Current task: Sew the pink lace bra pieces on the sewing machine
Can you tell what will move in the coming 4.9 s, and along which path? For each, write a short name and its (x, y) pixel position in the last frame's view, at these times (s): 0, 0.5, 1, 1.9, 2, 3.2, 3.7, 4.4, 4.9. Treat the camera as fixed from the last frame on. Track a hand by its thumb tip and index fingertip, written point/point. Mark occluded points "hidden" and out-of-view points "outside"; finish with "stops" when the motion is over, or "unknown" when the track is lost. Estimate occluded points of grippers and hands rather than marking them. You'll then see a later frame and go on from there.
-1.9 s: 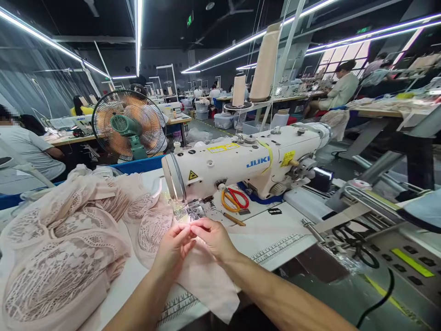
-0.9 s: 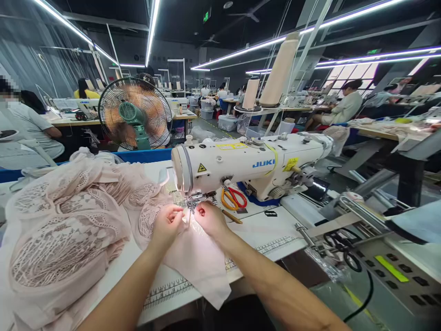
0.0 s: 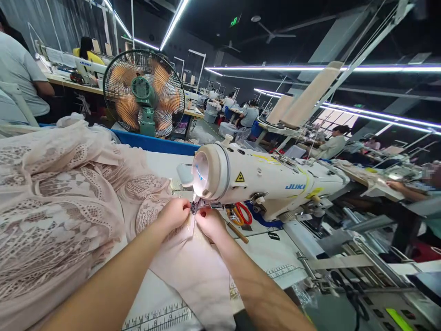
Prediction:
pink lace bra: (176, 241) (185, 241) (188, 242) (191, 245) (191, 245) (193, 244) stops
left hand: (187, 211)/(191, 212) (189, 212)/(193, 213) (197, 210)/(192, 214) (195, 212)/(192, 214) (194, 212)/(192, 214) (195, 212)/(193, 213) (194, 212)/(194, 213) (190, 214)/(194, 214) (191, 214)/(195, 214)

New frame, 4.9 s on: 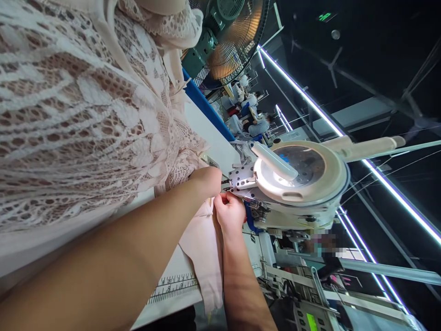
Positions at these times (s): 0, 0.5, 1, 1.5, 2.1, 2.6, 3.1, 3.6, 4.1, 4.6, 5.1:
pink lace bra: (201, 219) (201, 219) (201, 219) (201, 220) (202, 219) (202, 220) (201, 220) (190, 211) (195, 208) (196, 206) (192, 207)

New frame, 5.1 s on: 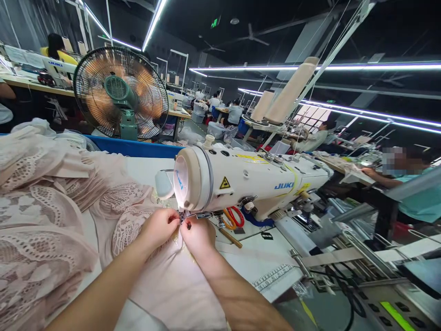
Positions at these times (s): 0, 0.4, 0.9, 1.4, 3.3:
pink lace bra: (167, 256) (166, 257) (167, 257) (168, 261) (155, 256)
left hand: (175, 221)/(178, 224) (175, 221)/(178, 224) (175, 220)/(179, 225) (177, 220)/(181, 223) (130, 213)/(132, 205)
right hand: (188, 222)/(185, 226) (189, 222)/(185, 225) (188, 221)/(186, 226) (188, 220)/(185, 223) (247, 229)/(247, 232)

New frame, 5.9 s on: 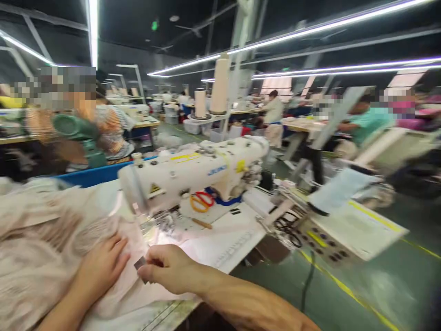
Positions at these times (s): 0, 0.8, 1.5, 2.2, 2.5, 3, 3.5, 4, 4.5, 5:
pink lace bra: (131, 262) (134, 283) (134, 285) (135, 286) (135, 287) (131, 285) stops
small flat metal blade: (141, 267) (139, 251) (127, 243) (129, 251) (129, 248) (130, 242) (117, 251) (117, 256) (128, 245) (123, 251)
left hand: (126, 255)/(129, 243) (129, 267)/(133, 251) (124, 278)/(129, 253) (125, 279)/(128, 254) (126, 278)/(130, 252) (114, 279)/(115, 256) (114, 280)/(115, 258) (115, 279)/(114, 260) (118, 267)/(116, 261) (117, 290)/(128, 262)
right hand: (134, 273)/(151, 271) (134, 256)/(141, 257) (132, 244)/(133, 246) (134, 252)/(134, 250) unknown

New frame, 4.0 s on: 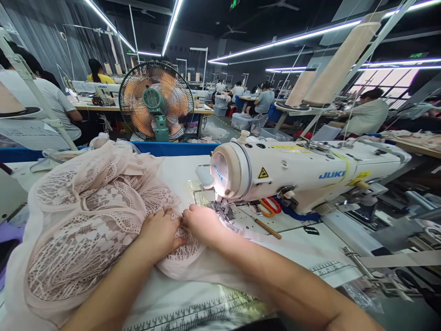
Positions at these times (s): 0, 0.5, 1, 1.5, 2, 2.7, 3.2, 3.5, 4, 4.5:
pink lace bra: (192, 254) (193, 251) (193, 252) (194, 250) (195, 251) (193, 248) (193, 248) (195, 246) (194, 243) (193, 243)
small flat metal blade: (182, 220) (193, 214) (187, 217) (186, 220) (196, 225) (189, 218) (191, 228) (197, 223) (192, 219) (188, 220)
left hand: (182, 239)/(179, 222) (186, 230)/(181, 223) (184, 249)/(190, 229) (185, 249)/(189, 230) (186, 249)/(192, 227) (186, 247)/(188, 227) (189, 246)/(189, 233) (187, 246)/(190, 230) (189, 245)/(186, 229) (189, 249)/(193, 229)
right hand: (191, 222)/(188, 221) (198, 217)/(198, 218) (195, 223)/(192, 222) (194, 225)/(191, 222) (205, 230)/(201, 231) (195, 222)/(195, 224) (200, 232)/(195, 229) (207, 230)/(202, 232) (197, 221)/(196, 225) (197, 226)/(195, 228)

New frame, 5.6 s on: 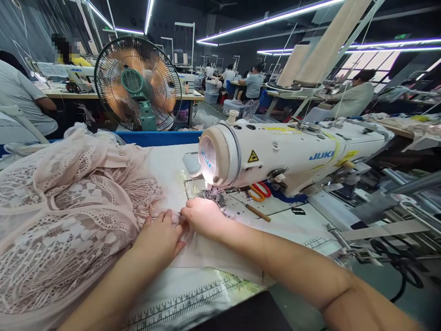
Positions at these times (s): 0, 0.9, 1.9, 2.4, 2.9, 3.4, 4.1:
small flat metal blade: (181, 215) (192, 218) (182, 214) (192, 215) (192, 212) (193, 215) hidden
left hand: (180, 241)/(182, 222) (179, 240)/(185, 223) (172, 234)/(180, 220) (171, 234)/(181, 219) (171, 235)/(181, 219) (171, 234)/(180, 220) (177, 241)/(189, 223)
right hand: (189, 217)/(188, 219) (201, 218)/(200, 222) (192, 214)/(192, 216) (201, 214)/(201, 217) (202, 211)/(200, 214) (202, 213)/(202, 217) (257, 204)/(249, 205)

